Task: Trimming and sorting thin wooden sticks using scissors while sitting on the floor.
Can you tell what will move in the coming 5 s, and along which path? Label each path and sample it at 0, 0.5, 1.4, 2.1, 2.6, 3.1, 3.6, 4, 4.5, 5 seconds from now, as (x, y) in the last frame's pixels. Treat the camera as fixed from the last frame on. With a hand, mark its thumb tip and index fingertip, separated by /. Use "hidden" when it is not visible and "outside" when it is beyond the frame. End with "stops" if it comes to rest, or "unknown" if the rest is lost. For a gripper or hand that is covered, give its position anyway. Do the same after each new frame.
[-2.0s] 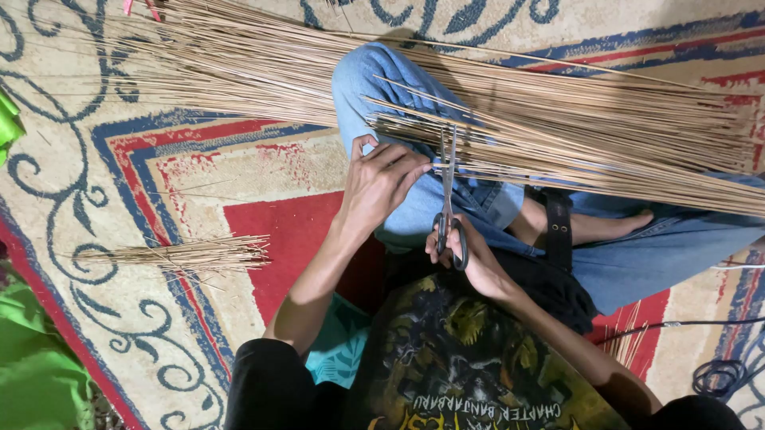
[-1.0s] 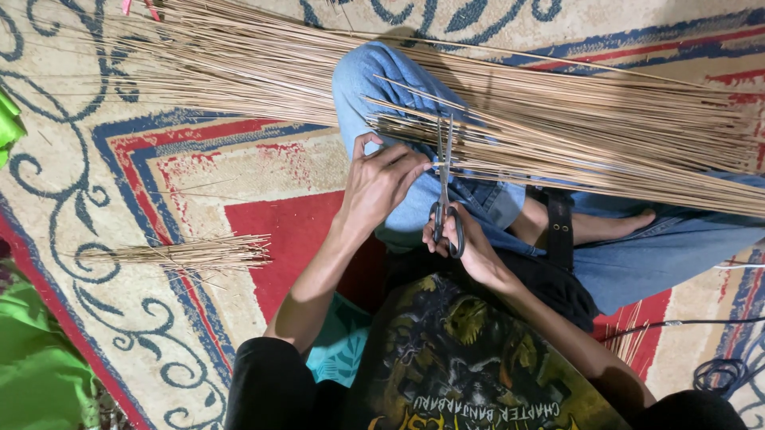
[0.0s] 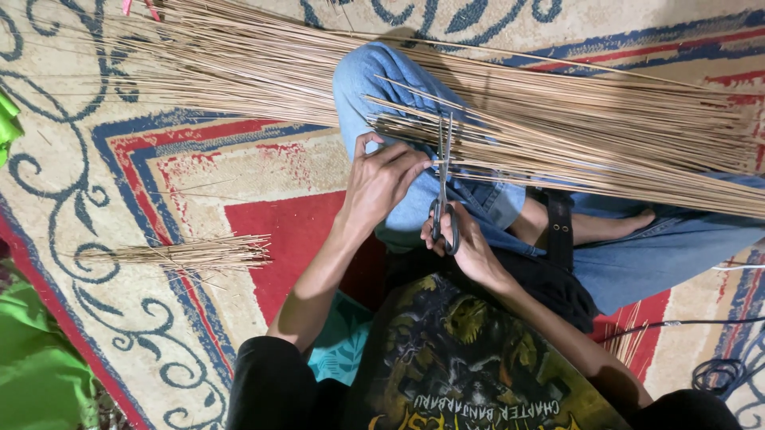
black-handled scissors: (442, 190) (443, 194) (475, 16) outside stops
bundle of long thin sticks: (580, 166) (580, 165) (587, 182) (587, 182) (587, 182) (587, 182) (601, 177) (613, 182) (613, 166) (612, 155)
short stick piece: hidden hidden (405, 73) outside hidden hidden hidden hidden hidden hidden
left hand: (429, 161)/(428, 163) (430, 160)/(429, 161) (403, 82)/(411, 84) outside outside (440, 67)/(436, 26) (523, 188)/(534, 155) (521, 173)/(508, 166) (519, 132)/(521, 121) (489, 143)/(484, 132)
right hand: (443, 213)/(428, 215) (436, 224)/(436, 227) (491, 53)/(499, 35) outside outside (455, 77)/(451, 55) (544, 185)/(551, 156) (578, 184)/(580, 178) (583, 158)/(583, 143) (563, 153)/(563, 134)

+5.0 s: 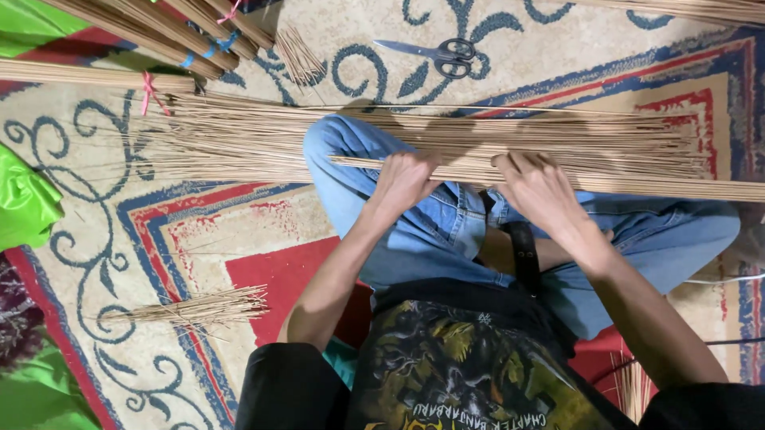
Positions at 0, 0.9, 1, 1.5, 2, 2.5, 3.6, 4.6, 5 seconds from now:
bundle of long thin sticks: (562, 180) (538, 182) (534, 182) (537, 181) (523, 174) (528, 177) (516, 185) stops
left hand: (437, 181)/(431, 172) (384, 184)/(372, 182) (383, 186)/(374, 183) (373, 182)/(367, 175) (319, 149)/(343, 158) (311, 152)/(344, 172) (314, 154)/(341, 171) (358, 177)/(358, 172) (356, 176)/(357, 171)
right hand: (504, 183)/(500, 166) (405, 197)/(419, 175) (403, 187)/(419, 179) (404, 184)/(418, 176) (409, 162)/(427, 165) (406, 170)/(425, 172) (383, 190)/(380, 167) (390, 173)/(418, 185) (404, 211)/(402, 161)

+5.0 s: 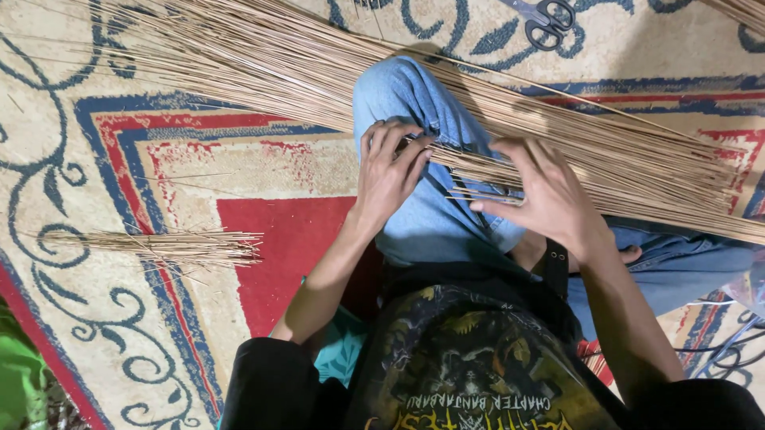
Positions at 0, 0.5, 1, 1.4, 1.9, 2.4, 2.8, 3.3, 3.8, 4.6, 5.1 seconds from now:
black-handled scissors: (528, 12) (528, 12) (528, 12) (528, 12) outside (529, 22) (548, 104) (493, 225) (457, 262) (444, 218) (444, 213)
bundle of long thin sticks: (595, 198) (597, 194) (602, 196) (610, 201) (610, 201) (610, 201) (611, 200) (583, 194) stops
left hand: (431, 151)/(432, 144) (438, 146)/(438, 145) (438, 152)/(440, 147) (458, 119)/(461, 114) (521, 15)/outside (515, 18)/outside (448, 149)/(451, 144) (438, 182)/(433, 182) (437, 186)/(438, 185) stops
right hand: (480, 205)/(493, 147) (501, 190)/(494, 152) (488, 203)/(501, 154) (509, 147)/(510, 128) (549, 41)/(556, 9) (537, 61)/(539, 52) (541, 144)/(529, 149) (507, 258)/(473, 247) (466, 286)/(441, 288) (442, 242)/(428, 242) (441, 237)/(428, 237)

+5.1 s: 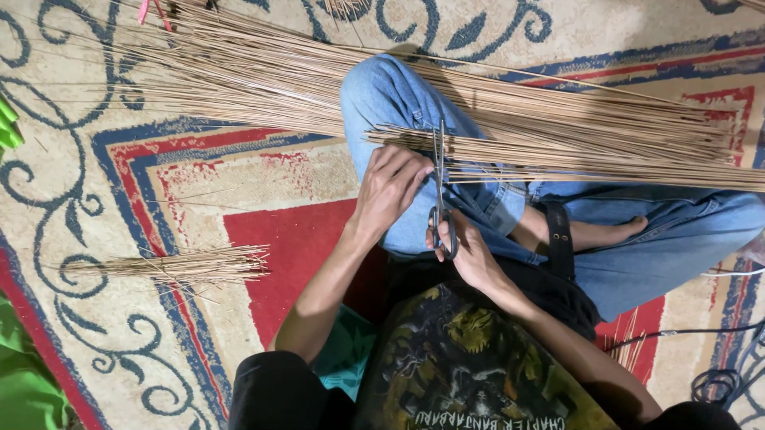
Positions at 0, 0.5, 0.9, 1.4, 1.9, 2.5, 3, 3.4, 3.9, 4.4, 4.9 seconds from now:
black-handled scissors: (440, 197) (442, 195) (445, 198) (492, 95) outside outside (511, 55) (546, 102) (520, 166) (487, 240) (478, 237)
bundle of long thin sticks: (574, 165) (572, 163) (570, 165) (582, 176) (582, 176) (582, 176) (578, 175) (585, 179) (575, 178) stops
short stick piece: hidden hidden hidden (382, 108) (365, 30) hidden hidden hidden hidden hidden hidden
left hand: (430, 168)/(429, 169) (431, 166)/(429, 169) (423, 160)/(425, 164) (377, 113)/(379, 111) (360, 15)/(359, 18) outside (424, 170)/(422, 165) (428, 168)/(426, 167) (430, 173)/(427, 176) (430, 173)/(429, 169) (430, 169)/(434, 165)
right hand: (440, 222)/(429, 225) (442, 221)/(432, 224) (439, 227)/(440, 231) (507, 143)/(464, 147) (443, 31)/(450, 45) (433, 38)/(440, 31) (502, 104)/(502, 104) (536, 141)/(520, 140) (508, 205)/(501, 195) (484, 265)/(471, 275) (478, 266)/(468, 275)

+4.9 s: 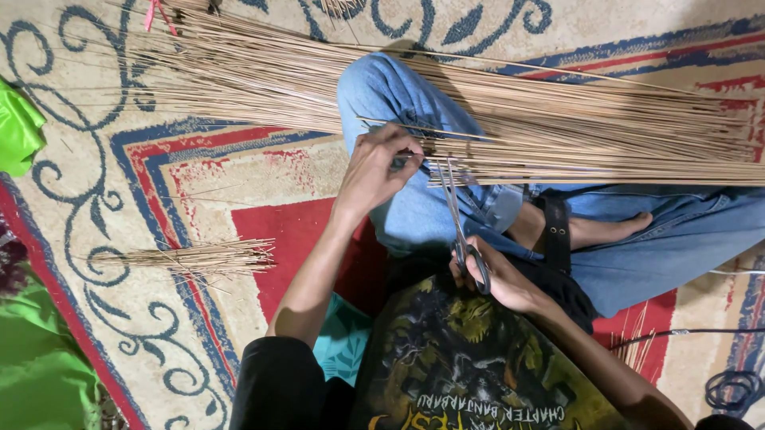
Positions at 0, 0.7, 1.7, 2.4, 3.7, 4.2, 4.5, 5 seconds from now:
black-handled scissors: (460, 229) (436, 199) (437, 193) (483, 108) outside outside stops
bundle of long thin sticks: (574, 164) (566, 164) (565, 132) (576, 135) (576, 135) (588, 132) (611, 144) (591, 135)
left hand: (418, 161)/(421, 157) (419, 158)/(419, 156) (417, 156)/(420, 156) (384, 107)/(388, 107) outside (455, 88)/(452, 59) (484, 177)/(484, 127) (448, 168)/(448, 122)
right hand: (468, 258)/(459, 267) (440, 220)/(426, 228) (433, 218)/(437, 221) (465, 145)/(473, 142) outside (501, 102)/(491, 83) (519, 175)/(510, 116) (525, 161)/(525, 127)

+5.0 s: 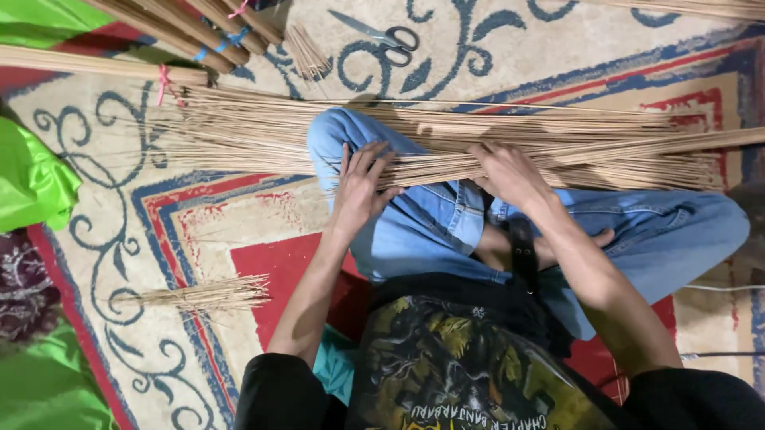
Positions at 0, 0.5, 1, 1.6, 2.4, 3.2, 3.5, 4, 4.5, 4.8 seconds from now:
bundle of long thin sticks: (544, 155) (539, 158) (531, 162) (518, 164) (519, 161) (518, 160) stops
left hand: (402, 194)/(396, 153) (371, 191)/(373, 168) (373, 200)/(370, 177) (377, 199)/(364, 173) (377, 200)/(373, 194) (391, 206)/(386, 198) (385, 201)/(382, 201) (381, 201)/(378, 197) stops
right hand: (477, 183)/(472, 153) (468, 180)/(461, 161) (439, 190)/(442, 162) (404, 188)/(417, 167) (418, 194)/(415, 191) (420, 194)/(419, 194) (417, 195)/(420, 195) (417, 199)/(420, 195) (419, 190)/(417, 184) (419, 191)/(416, 188)

